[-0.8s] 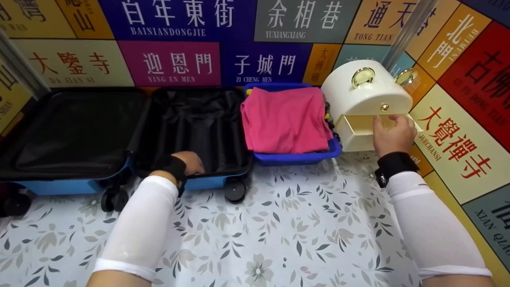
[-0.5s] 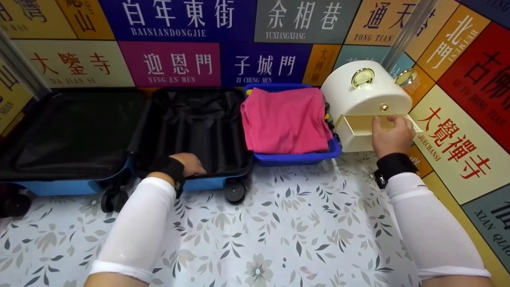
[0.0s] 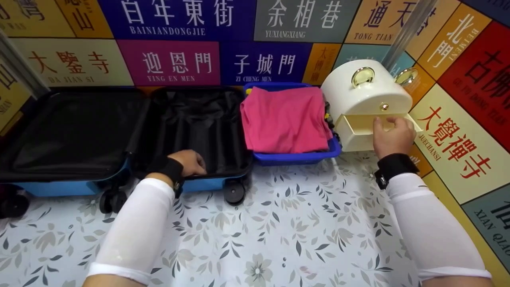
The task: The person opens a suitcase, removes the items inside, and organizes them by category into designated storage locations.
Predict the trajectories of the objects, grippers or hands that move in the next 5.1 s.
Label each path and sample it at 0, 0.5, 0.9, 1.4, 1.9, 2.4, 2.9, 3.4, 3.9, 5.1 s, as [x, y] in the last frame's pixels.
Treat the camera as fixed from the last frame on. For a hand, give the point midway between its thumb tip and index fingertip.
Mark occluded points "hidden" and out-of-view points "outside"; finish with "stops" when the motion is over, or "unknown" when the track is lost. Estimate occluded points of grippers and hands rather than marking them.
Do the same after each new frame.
small cosmetic bottle with white cap: hidden hidden hidden hidden [221, 132] [255, 139] [279, 128] [354, 111] [378, 122] [364, 130]
left hand: [211, 168] [213, 154] [210, 154] [206, 134] [231, 121] [258, 128] [240, 123] [203, 127] unknown
right hand: [386, 115] [385, 116] [385, 116] [380, 113] [318, 112] [259, 136] [286, 124] [362, 107] [386, 116] [374, 121]

